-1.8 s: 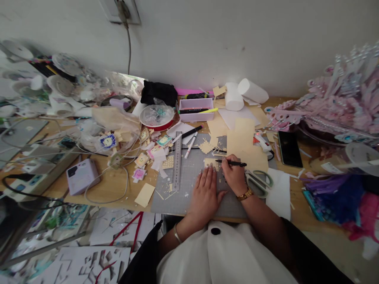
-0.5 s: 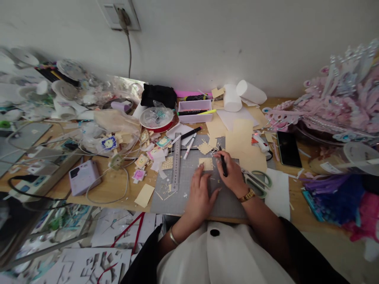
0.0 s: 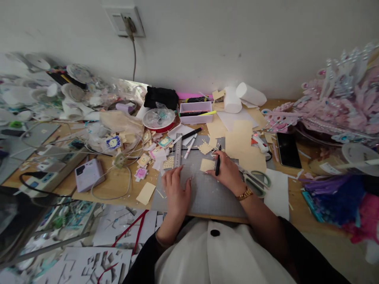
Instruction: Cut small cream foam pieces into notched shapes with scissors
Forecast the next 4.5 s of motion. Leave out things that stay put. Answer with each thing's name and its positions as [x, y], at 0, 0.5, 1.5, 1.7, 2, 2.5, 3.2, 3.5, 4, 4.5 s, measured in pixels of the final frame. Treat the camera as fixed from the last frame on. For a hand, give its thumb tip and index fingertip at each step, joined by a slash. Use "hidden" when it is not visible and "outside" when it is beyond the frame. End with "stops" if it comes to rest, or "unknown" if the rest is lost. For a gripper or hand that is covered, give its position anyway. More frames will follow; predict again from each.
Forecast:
black pen: [218, 162] [230, 171] [230, 167] [229, 168] [228, 165] stops
left hand: [187, 177]/[185, 169] [211, 186]/[210, 176] [217, 188]/[213, 170] [219, 191]/[212, 172] [222, 194]/[215, 173] stops
right hand: [207, 170]/[212, 155] [221, 163]/[222, 165] [218, 163]/[219, 167] stops

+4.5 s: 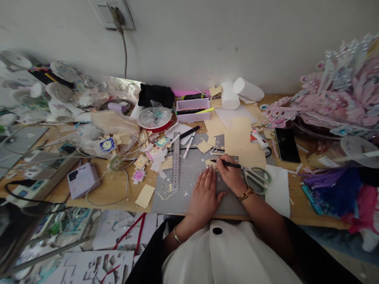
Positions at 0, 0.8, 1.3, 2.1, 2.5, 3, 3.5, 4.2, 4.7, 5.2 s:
black pen: [227, 163] [227, 164] [226, 164] [229, 163] [228, 163] [229, 164] [231, 163] [229, 163] [229, 163] [241, 160]
left hand: [223, 191]/[215, 172] [224, 191]/[215, 172] [224, 191]/[215, 172] [224, 191]/[215, 173] [222, 191]/[215, 172] [223, 191]/[215, 173] [222, 191]/[215, 173] [223, 191]/[215, 173] [223, 191]/[215, 173] [211, 180]/[206, 168]
right hand: [218, 159]/[219, 166] [218, 160]/[220, 168] [218, 160]/[219, 167] [219, 158]/[221, 166] [219, 159]/[220, 166] [221, 158]/[222, 166] [222, 157]/[223, 165] [221, 158]/[223, 166] [221, 158]/[222, 165] [235, 153]/[235, 149]

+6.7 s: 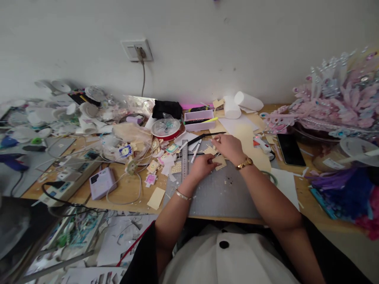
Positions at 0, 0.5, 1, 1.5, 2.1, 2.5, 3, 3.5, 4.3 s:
small cream foam square: [220, 162] [220, 158] [218, 159] [216, 158] [216, 149] [212, 148] [214, 147] [216, 150] [220, 154]
white-handled scissors: [271, 178] [271, 178] [271, 178] [256, 181] [272, 160] [244, 154] [244, 156] [238, 162] [237, 162]
left hand: [218, 164]/[214, 164] [221, 160]/[215, 162] [218, 159]/[216, 157] [218, 160]/[215, 153] [219, 150]/[213, 149] [215, 148]/[210, 147] [219, 152]/[214, 149] [216, 148]/[214, 157] [225, 154]/[217, 158]
right hand: [213, 140]/[216, 140] [246, 154]/[241, 151] [247, 153]/[244, 153] [269, 188]/[260, 175] [266, 176]/[255, 155] [237, 159]/[239, 146] [237, 162]/[239, 156] [230, 170]/[231, 170] [228, 165]/[230, 168]

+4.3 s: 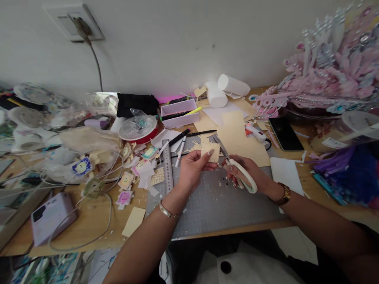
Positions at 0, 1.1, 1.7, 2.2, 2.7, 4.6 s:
small cream foam square: [210, 151] [212, 154] [211, 153] [209, 150] [208, 149] [203, 149]
white-handled scissors: [235, 164] [234, 165] [234, 164] [234, 165] [233, 165] [231, 173]
left hand: [216, 151]/[207, 157] [217, 152]/[209, 160] [217, 153]/[209, 159] [211, 149]/[208, 153] [211, 148]/[207, 151] [196, 142]/[197, 139]
right hand: [222, 166]/[224, 167] [222, 167]/[224, 168] [224, 166]/[225, 169] [221, 171]/[224, 170] [221, 171]/[225, 172] [223, 176]/[223, 179]

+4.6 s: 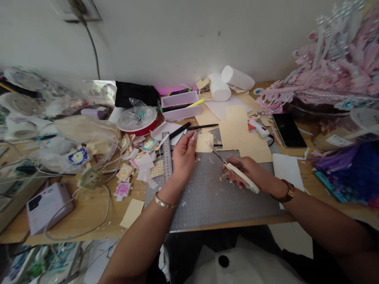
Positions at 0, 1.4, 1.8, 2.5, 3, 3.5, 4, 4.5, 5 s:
small cream foam square: [204, 143] [215, 144] [214, 142] [212, 141] [208, 140] [204, 141] stops
white-handled scissors: [233, 168] [238, 161] [239, 161] [237, 161] [235, 163] [234, 167] stops
left hand: [198, 134]/[199, 132] [221, 147]/[211, 158] [217, 146]/[210, 154] [212, 142]/[207, 148] [203, 137]/[200, 146] stops
right hand: [224, 171]/[224, 174] [230, 164]/[226, 163] [227, 167]/[227, 165] [226, 168]/[227, 166] [225, 168]/[227, 170] [224, 172]/[225, 174] stops

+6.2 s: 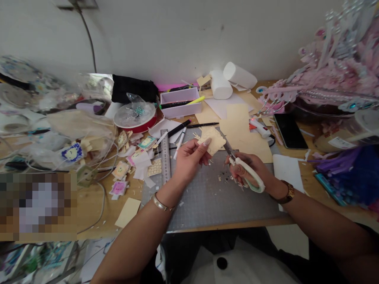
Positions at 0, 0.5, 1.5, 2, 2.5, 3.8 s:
small cream foam square: [213, 141] [215, 144] [218, 148] [218, 147] [213, 144] [206, 144]
left hand: [211, 141]/[204, 154] [219, 148]/[210, 161] [224, 152]/[209, 164] [222, 150]/[208, 163] [210, 140]/[203, 155] [201, 133]/[198, 148]

